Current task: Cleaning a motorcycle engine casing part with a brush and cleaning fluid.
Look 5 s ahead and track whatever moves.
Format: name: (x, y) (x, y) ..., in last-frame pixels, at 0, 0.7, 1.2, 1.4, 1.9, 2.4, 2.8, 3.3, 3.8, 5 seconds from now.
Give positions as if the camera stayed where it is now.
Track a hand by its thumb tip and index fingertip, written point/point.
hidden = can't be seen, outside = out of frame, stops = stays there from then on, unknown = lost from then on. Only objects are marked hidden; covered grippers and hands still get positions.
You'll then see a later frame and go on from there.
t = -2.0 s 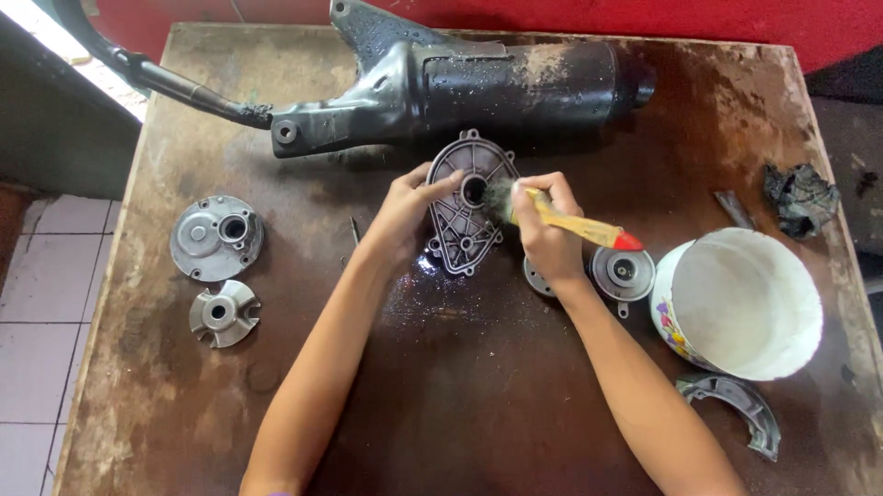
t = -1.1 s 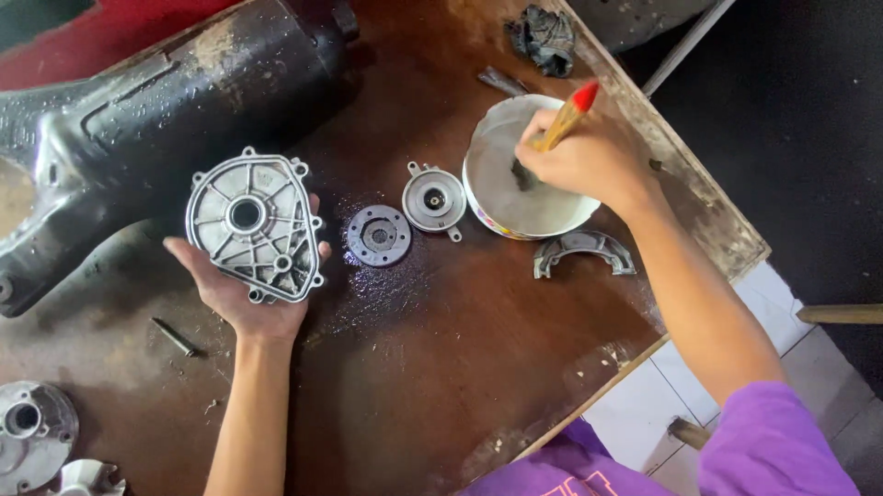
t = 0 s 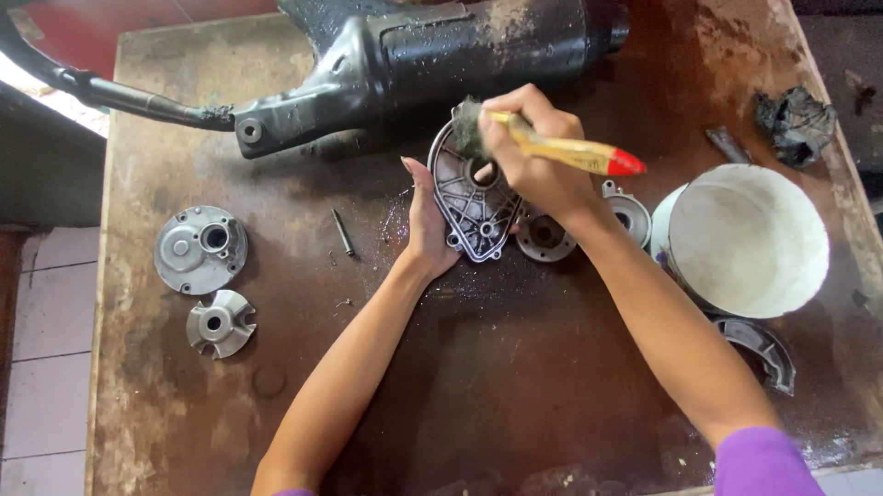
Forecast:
silver engine casing cover: (477, 190) (458, 178) (452, 175) stops
yellow paintbrush with red tip: (549, 147) (555, 188) (560, 196) (562, 185) (558, 184) (559, 181) (557, 191) (551, 185) (555, 187) (563, 175)
left hand: (402, 158)/(490, 150) (387, 163)/(421, 153) (375, 161)/(427, 144) (376, 162)/(421, 150) (370, 160)/(424, 143) (364, 165)/(413, 144) (369, 162)/(427, 144) stops
right hand: (470, 144)/(469, 140) (489, 178)/(487, 174) (501, 170)/(501, 171) (505, 164)/(505, 168) (496, 170)/(494, 173) (498, 166)/(496, 172) (498, 163)/(495, 166) (497, 161)/(490, 155) (502, 160)/(497, 162) (508, 152)/(514, 155)

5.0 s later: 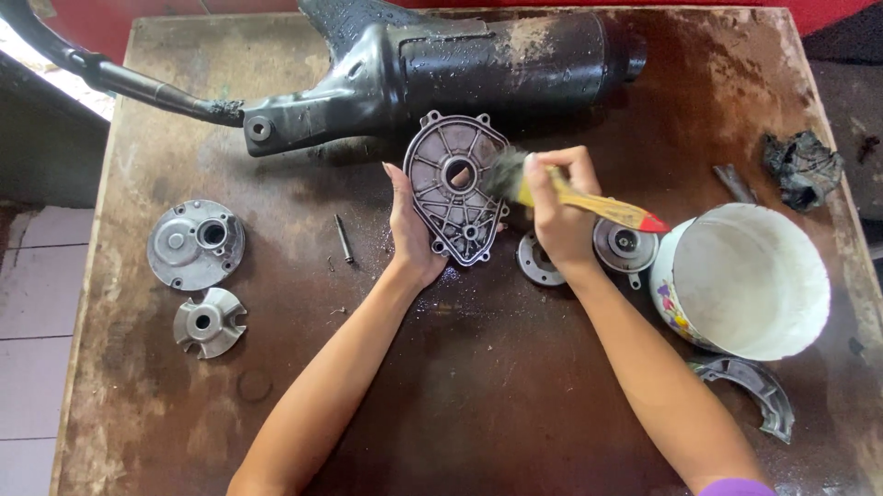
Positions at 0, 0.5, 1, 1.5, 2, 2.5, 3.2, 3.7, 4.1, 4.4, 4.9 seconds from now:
silver engine casing cover: (459, 187) (456, 188) (458, 187) (470, 193) (472, 197) (457, 183) (421, 166) (430, 167) (447, 177) stops
yellow paintbrush with red tip: (575, 198) (569, 199) (554, 212) (542, 219) (538, 215) (551, 208) (551, 219) (553, 211) (527, 236) (542, 222) (566, 203)
left hand: (384, 167)/(443, 155) (383, 167)/(442, 157) (385, 163)/(454, 155) (400, 172)/(443, 166) (409, 167)/(481, 171) (388, 172)/(443, 160) (347, 179)/(413, 142) (351, 179)/(417, 146) (369, 179)/(431, 156) (373, 180)/(429, 157) (367, 175)/(432, 152)
right hand: (522, 171)/(527, 174) (512, 173)/(517, 176) (497, 192)/(497, 187) (481, 205)/(484, 188) (478, 201)/(482, 180) (491, 190)/(487, 184) (483, 209)/(478, 207) (487, 199)/(479, 197) (464, 229)/(459, 216) (477, 202)/(474, 192) (510, 176)/(502, 181)

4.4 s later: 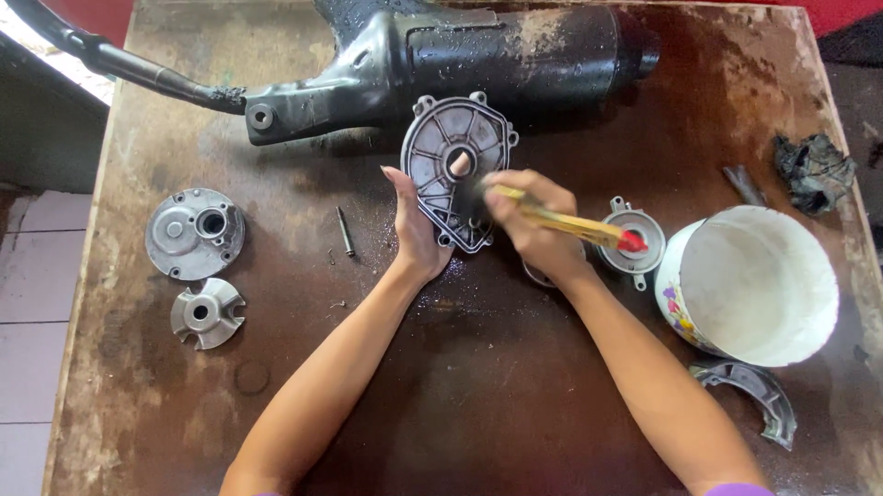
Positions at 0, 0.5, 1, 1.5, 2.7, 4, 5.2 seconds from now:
silver engine casing cover: (458, 172) (452, 172) (450, 170) (451, 166) (463, 188) (468, 192) (442, 182)
yellow paintbrush with red tip: (552, 220) (576, 202) (585, 199) (594, 199) (557, 213) (532, 219) (553, 220)
left hand: (381, 174)/(438, 152) (375, 168)/(441, 147) (380, 164)/(427, 148) (426, 155)/(404, 137) (411, 154)/(483, 155) (437, 157)/(482, 154) (394, 153)/(442, 131)
right hand: (486, 199)/(483, 188) (521, 174)/(512, 178) (530, 171)/(524, 177) (548, 171)/(538, 183) (500, 186)/(503, 179) (493, 193)/(488, 174) (507, 186)/(500, 175)

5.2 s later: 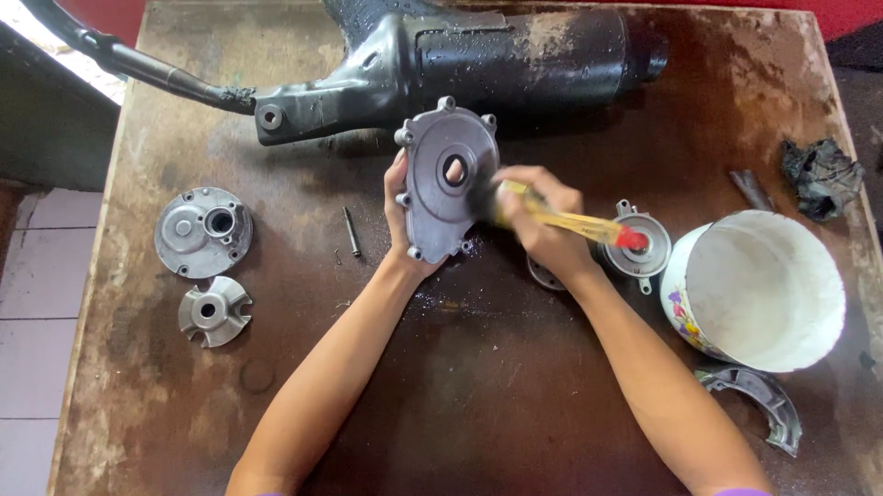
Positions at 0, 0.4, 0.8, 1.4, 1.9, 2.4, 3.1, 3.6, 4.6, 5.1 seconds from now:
silver engine casing cover: (446, 180) (464, 190) (471, 188) (467, 190) (445, 178) (443, 177) (466, 191) (472, 194) (459, 187) (446, 181)
yellow paintbrush with red tip: (557, 219) (559, 213) (548, 226) (553, 214) (559, 213) (556, 212) (539, 232) (541, 232) stops
left hand: (397, 151)/(446, 130) (422, 157)/(468, 141) (429, 159)/(465, 146) (435, 158)/(472, 146) (398, 146)/(454, 131) (395, 150)/(449, 129) (424, 160)/(466, 148) (440, 160)/(476, 150) (417, 154)/(462, 136) (392, 149)/(455, 127)
right hand: (510, 185)/(503, 174) (506, 190)/(500, 174) (508, 194)/(506, 178) (502, 185)/(506, 157) (509, 178)/(504, 161) (501, 191)/(498, 176) (487, 214)/(492, 197) (493, 204)/(499, 186) (490, 206)/(490, 190) (497, 199)/(495, 193)

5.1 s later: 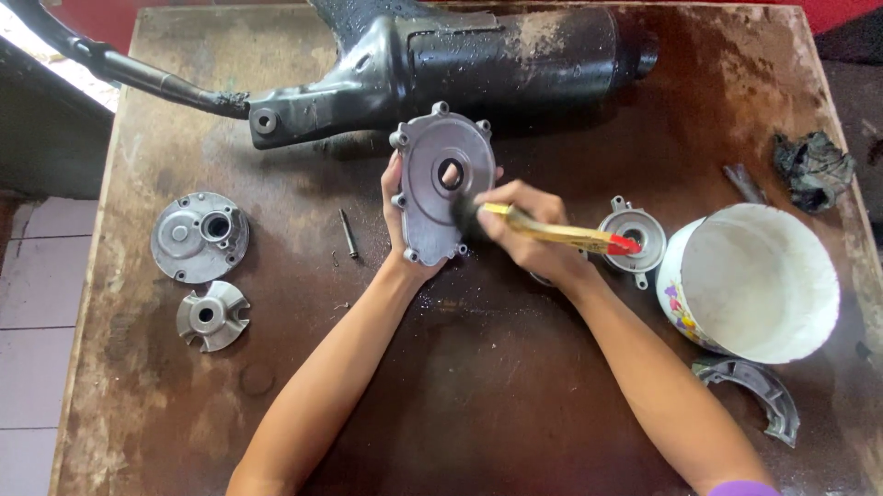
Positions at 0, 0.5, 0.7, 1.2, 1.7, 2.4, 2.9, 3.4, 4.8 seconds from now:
silver engine casing cover: (443, 183) (444, 183) (449, 184) (448, 180) (446, 181) (447, 186) (441, 183) (451, 187) (465, 193)
yellow paintbrush with red tip: (544, 229) (541, 227) (555, 217) (569, 209) (569, 208) (550, 216) (544, 220) (534, 227) (560, 215)
left hand: (389, 153)/(451, 130) (394, 149)/(452, 129) (401, 152)/(449, 130) (394, 154)/(445, 137) (390, 152)/(450, 131) (398, 153)/(450, 132) (388, 150)/(448, 129) (407, 153)/(459, 135) (431, 163)/(466, 146)
right hand: (494, 200)/(492, 194) (490, 203)/(488, 195) (495, 194)/(497, 186) (513, 183)/(516, 186) (512, 180)/(518, 184) (488, 205)/(492, 192) (485, 206)/(502, 195) (473, 229)/(477, 214) (500, 187)/(509, 181)

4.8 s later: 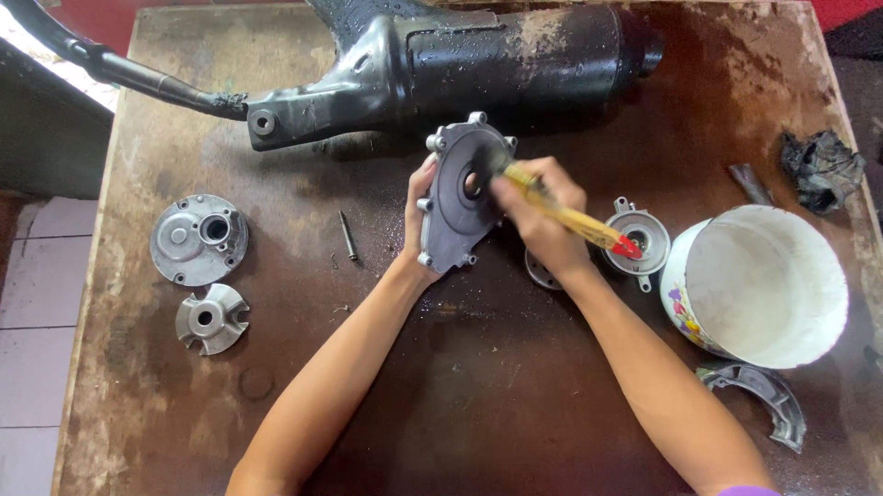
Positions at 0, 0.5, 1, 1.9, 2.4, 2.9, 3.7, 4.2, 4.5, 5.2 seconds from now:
silver engine casing cover: (464, 192) (443, 187) (442, 183) (445, 184) (447, 183) (448, 185) (442, 184) (447, 190) (451, 188) (455, 192)
left hand: (429, 162)/(465, 144) (399, 159)/(443, 135) (393, 155)/(441, 134) (399, 157)/(445, 139) (404, 155)/(447, 135) (405, 158)/(444, 139) (401, 156)/(437, 137) (406, 160)/(445, 139) (406, 157)/(454, 143) (413, 161)/(453, 145)
right hand: (499, 186)/(509, 180) (498, 198)/(508, 200) (495, 199)/(499, 204) (504, 190)/(506, 195) (505, 191)/(509, 196) (501, 196)/(504, 198) (503, 187)/(505, 192) (497, 198)/(500, 199) (502, 194)/(501, 198) (487, 209)/(485, 209)

